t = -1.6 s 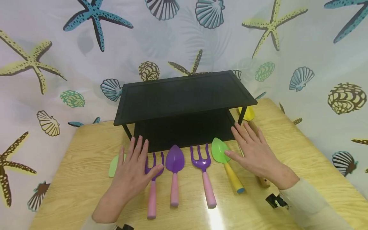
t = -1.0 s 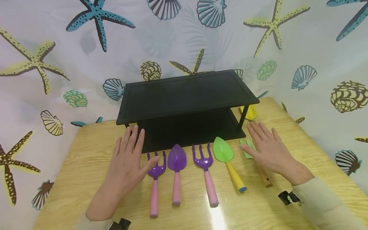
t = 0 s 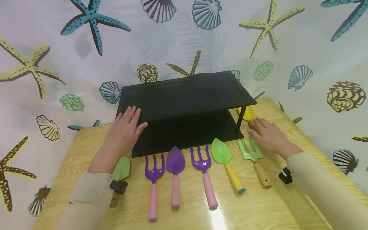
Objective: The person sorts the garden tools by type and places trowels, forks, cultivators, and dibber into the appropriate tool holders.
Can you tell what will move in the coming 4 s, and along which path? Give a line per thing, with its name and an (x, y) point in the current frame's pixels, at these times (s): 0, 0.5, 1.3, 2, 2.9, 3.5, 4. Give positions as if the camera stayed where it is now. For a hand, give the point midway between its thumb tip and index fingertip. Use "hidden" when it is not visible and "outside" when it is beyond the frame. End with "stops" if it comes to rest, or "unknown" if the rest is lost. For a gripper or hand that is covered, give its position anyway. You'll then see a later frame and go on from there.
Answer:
yellow shovel with wooden handle: (250, 118) (250, 118) (248, 118) (248, 116) (255, 96) (252, 82) (235, 82)
right hand: (248, 125) (245, 124) (246, 126) (247, 123) (253, 105) (252, 92) (237, 90)

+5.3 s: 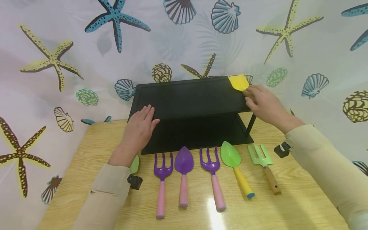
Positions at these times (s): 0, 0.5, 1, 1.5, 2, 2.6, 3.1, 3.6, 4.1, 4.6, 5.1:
green fork with wooden handle: (264, 164) (264, 164) (264, 164) (264, 164) (264, 164) (264, 164) (264, 163) (263, 162) (264, 161) (264, 156) (252, 143)
right hand: (244, 96) (259, 100) (274, 120) (273, 143) (268, 159) (263, 168) (263, 169) (265, 168) (266, 168) (266, 163) (255, 150)

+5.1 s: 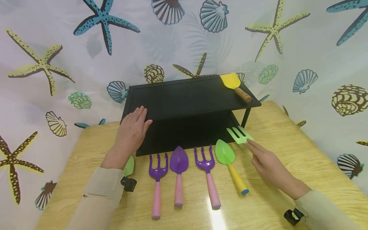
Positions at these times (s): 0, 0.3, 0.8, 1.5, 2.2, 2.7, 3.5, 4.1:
green fork with wooden handle: (245, 140) (239, 135) (233, 127) (228, 124) (226, 123) stops
right hand: (248, 147) (241, 141) (234, 133) (228, 128) (225, 128) (223, 128) (231, 137) (235, 149)

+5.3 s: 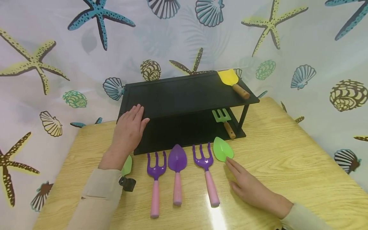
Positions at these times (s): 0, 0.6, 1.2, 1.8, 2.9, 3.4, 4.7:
green trowel with yellow handle: (228, 160) (228, 159) (230, 156) (236, 148) (238, 127) (228, 110) (208, 87)
right hand: (227, 168) (230, 167) (234, 165) (241, 159) (247, 140) (233, 122) (208, 98)

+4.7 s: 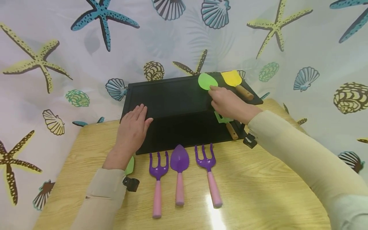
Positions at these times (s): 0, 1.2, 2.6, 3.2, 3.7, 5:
right hand: (211, 100) (202, 94) (220, 127) (218, 151) (213, 168) (213, 180)

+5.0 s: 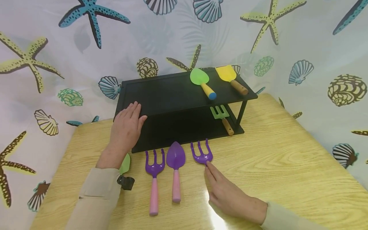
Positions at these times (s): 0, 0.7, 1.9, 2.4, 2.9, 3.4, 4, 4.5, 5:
purple fork with pink handle: (205, 162) (207, 161) (209, 142) (206, 131) (202, 123) (201, 119) stops
right hand: (209, 176) (214, 171) (216, 153) (210, 140) (204, 132) (202, 127) (199, 125) (198, 127) (202, 129)

